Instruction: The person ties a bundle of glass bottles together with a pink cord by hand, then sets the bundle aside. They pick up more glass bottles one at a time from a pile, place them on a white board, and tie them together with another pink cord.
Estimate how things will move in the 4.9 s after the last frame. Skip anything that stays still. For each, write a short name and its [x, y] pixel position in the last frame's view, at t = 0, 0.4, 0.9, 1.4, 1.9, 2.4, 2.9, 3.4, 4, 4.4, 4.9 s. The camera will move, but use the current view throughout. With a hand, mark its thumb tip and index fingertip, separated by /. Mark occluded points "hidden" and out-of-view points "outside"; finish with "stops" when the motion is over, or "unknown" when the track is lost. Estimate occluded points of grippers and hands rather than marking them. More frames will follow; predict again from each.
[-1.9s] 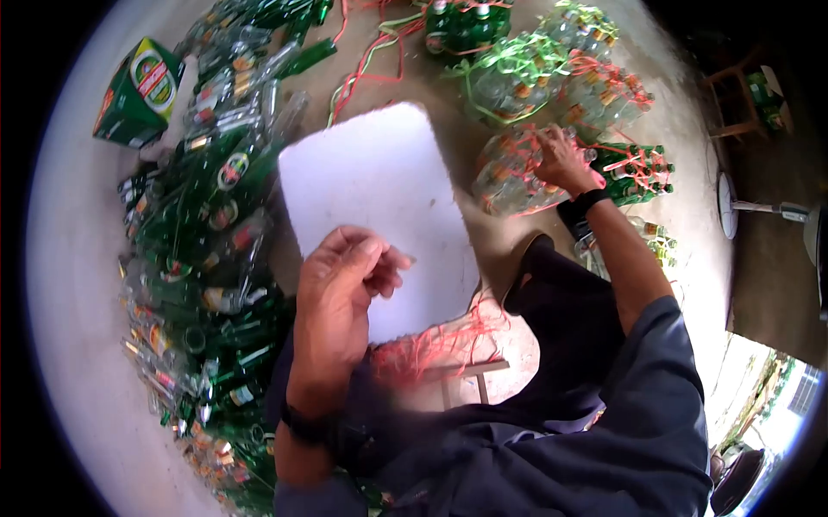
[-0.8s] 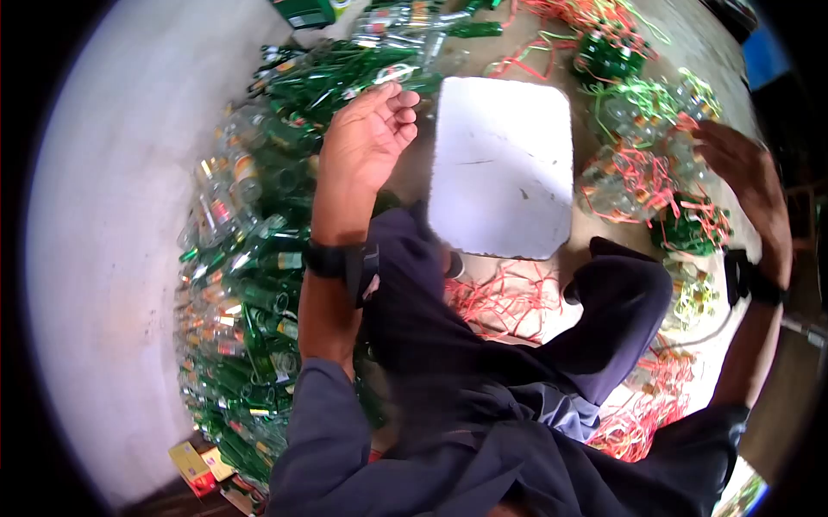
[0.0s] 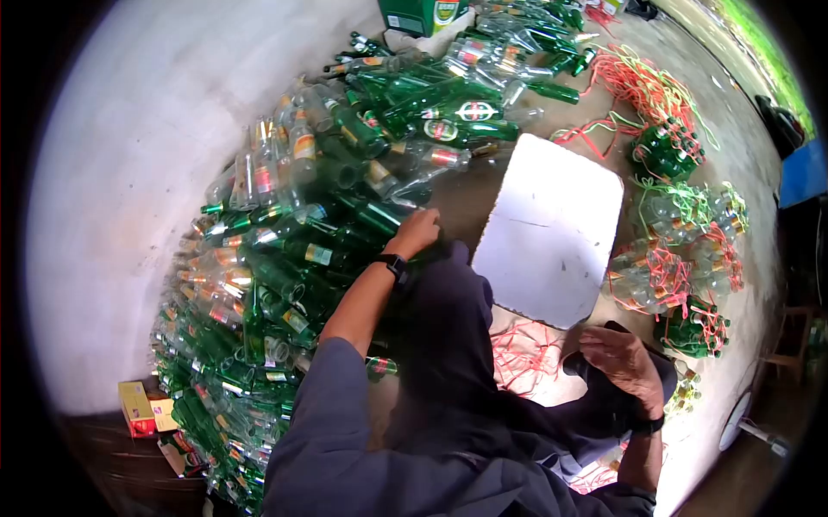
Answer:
green glass bottle: [433, 242] [440, 225] [536, 211] [585, 255] [575, 241] [586, 233] [603, 222] [596, 216] stops
green glass bottle: hidden hidden hidden hidden hidden hidden hidden hidden hidden [351, 285] [368, 274]
left hand: [433, 223]/[435, 215] [439, 203]/[441, 198] [541, 190]/[548, 180] [598, 251]/[604, 237] [585, 246]/[593, 210] [473, 197]/[476, 183] [402, 310]/[407, 303] [389, 309]/[389, 311] [366, 267]/[336, 273] [382, 276]/[343, 284] [391, 278]/[352, 271]
right hand: [590, 354]/[585, 330] [573, 349]/[571, 335] [569, 337]/[570, 316] [581, 280]/[603, 250] [571, 249]/[583, 232] [590, 226]/[598, 229] [609, 207]/[616, 216] [602, 202]/[609, 209] [601, 217]/[607, 217] [599, 226]/[605, 237] [604, 255]/[604, 242]

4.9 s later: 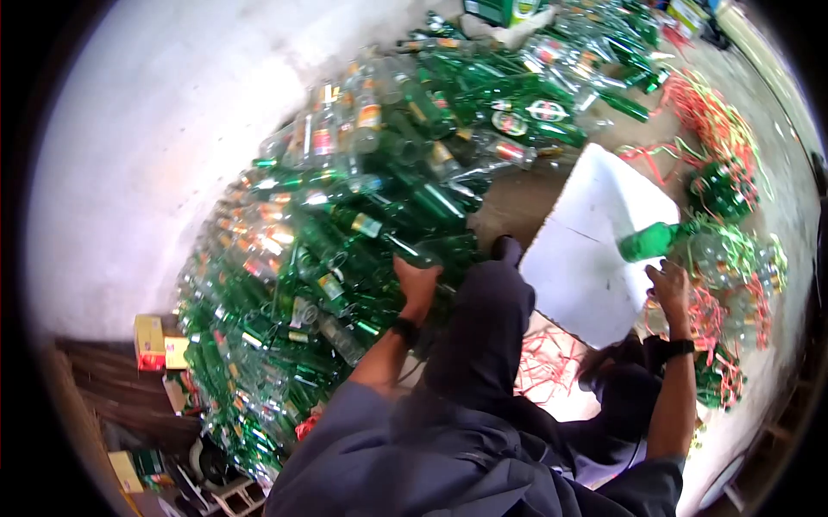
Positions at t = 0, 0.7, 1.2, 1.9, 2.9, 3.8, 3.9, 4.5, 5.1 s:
green glass bottle: [653, 240] [653, 240] [653, 240] [653, 240] [656, 228] [655, 220] stops
green glass bottle: [414, 255] [555, 183] [621, 247] [636, 210] [636, 203] [632, 200] stops
left hand: [437, 263]/[398, 248] [558, 224]/[553, 150] [646, 266]/[649, 227] [648, 205]/[650, 186] [652, 211]/[646, 193] [642, 217]/[638, 176] [635, 215]/[627, 166] [499, 103]/[496, 87] [401, 303]/[406, 305]
right hand: [649, 283]/[652, 270] [633, 267]/[633, 251] [600, 292]/[625, 262] [626, 288]/[639, 277] [642, 240]/[650, 228] [637, 232]/[644, 225] [635, 236]/[644, 229] [647, 253]/[655, 248] [654, 273]/[652, 269]

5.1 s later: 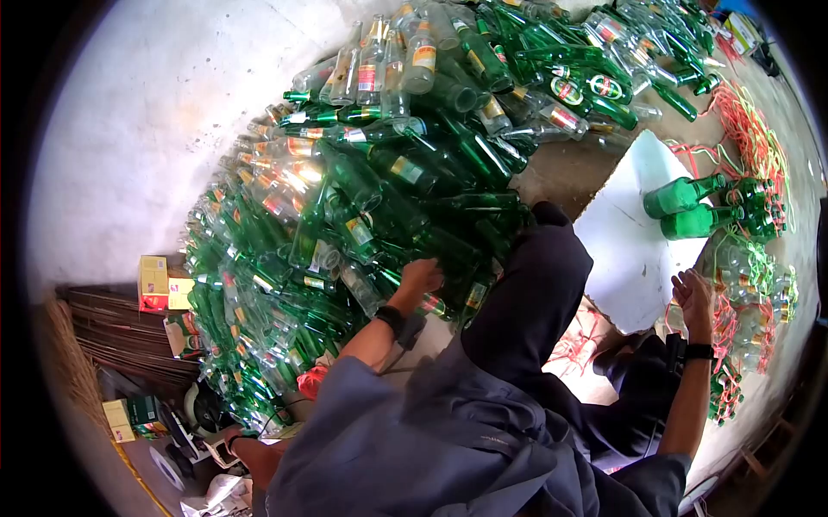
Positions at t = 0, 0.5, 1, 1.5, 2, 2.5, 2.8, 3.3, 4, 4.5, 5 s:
green glass bottle: [492, 240] [492, 240] [495, 241] [527, 213] [633, 180] [686, 263] [692, 266] [706, 261] [713, 249] stops
left hand: [434, 256]/[438, 259] [463, 239]/[460, 246] [486, 247]/[472, 232] [538, 215]/[527, 195] [643, 175]/[643, 151] [710, 244]/[711, 231] [560, 177]/[557, 177] [492, 254]/[493, 257] [558, 194]/[554, 196] [671, 216]/[680, 187] [674, 213]/[674, 187]
right hand: [690, 271]/[687, 266] [676, 273]/[671, 271] [673, 277]/[668, 275] [667, 279]/[660, 276] [664, 260]/[669, 237] [671, 266]/[700, 259] [684, 260]/[701, 267] [701, 255]/[713, 255] [701, 252]/[711, 245] [690, 255]/[697, 249] [689, 250]/[692, 248]

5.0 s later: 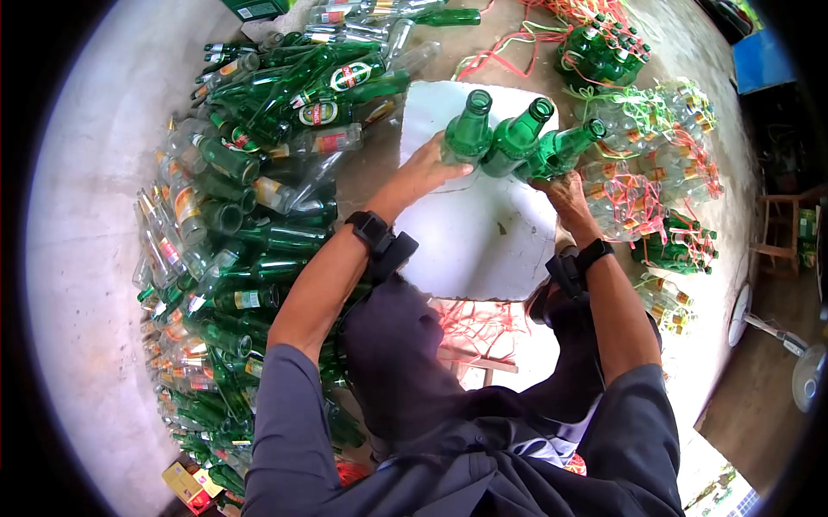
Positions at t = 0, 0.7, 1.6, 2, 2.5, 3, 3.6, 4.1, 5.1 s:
green glass bottle: hidden hidden [324, 270] [320, 252] [446, 265] [550, 215] [518, 239] [540, 254] [546, 200]
left hand: [472, 167]/[462, 131] [343, 260]/[335, 243] [317, 284]/[311, 260] [311, 272]/[306, 248] [466, 312]/[493, 287] [592, 317]/[614, 280] [536, 283]/[535, 248] [540, 285]/[549, 252] [444, 204]/[431, 181]
right hand: [532, 176]/[535, 169] [540, 187]/[541, 173] [549, 195]/[554, 186] [526, 230]/[518, 216] [476, 337]/[492, 253] [536, 297]/[567, 243] [569, 280]/[558, 244] [553, 275]/[558, 249] [567, 191]/[588, 175]

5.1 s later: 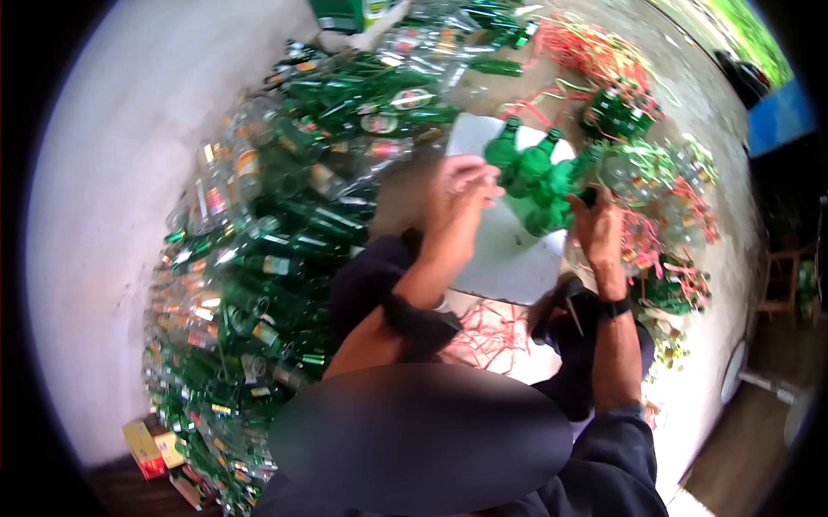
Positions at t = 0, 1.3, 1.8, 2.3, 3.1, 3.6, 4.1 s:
green glass bottle: hidden [229, 288] [229, 299] [233, 207] [522, 228] [514, 199] [530, 189]
left hand: [489, 171]/[481, 159] [249, 282]/[233, 297] [244, 290]/[239, 298] [284, 247]/[258, 200] [518, 247]/[507, 209] [518, 218]/[506, 188] [532, 215]/[520, 177]
right hand: [572, 195]/[588, 185] [575, 205]/[586, 197] [579, 216]/[591, 203] [547, 255]/[556, 225] [521, 224]/[533, 221] [521, 249]/[531, 224] [527, 252]/[533, 240]

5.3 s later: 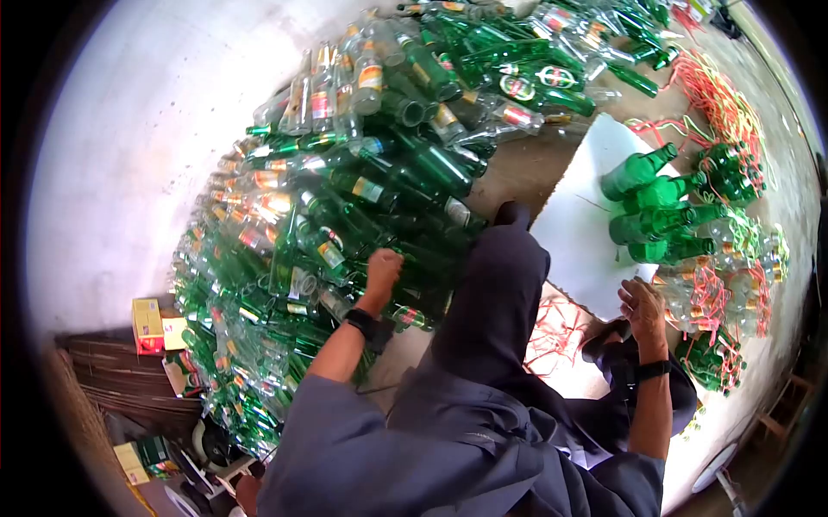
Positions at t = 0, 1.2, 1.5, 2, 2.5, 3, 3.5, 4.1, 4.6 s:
green glass bottle: [356, 226] [361, 226] [361, 225] [359, 233] [373, 192] [693, 312] [655, 283] [652, 234] [653, 205]
left hand: [401, 252]/[398, 259] [394, 244]/[384, 231] [397, 247]/[388, 237] [389, 244]/[389, 246] [402, 234]/[394, 207] [605, 337]/[627, 262] [644, 304]/[656, 247] [642, 222]/[643, 194] [651, 199]/[650, 171]
right hand: [634, 278]/[634, 272] [623, 277]/[614, 280] [622, 281]/[615, 282] [619, 285]/[612, 286] [630, 276]/[620, 271] [663, 318]/[703, 255] [610, 295]/[640, 259] [601, 275]/[627, 251] [584, 290]/[599, 266]

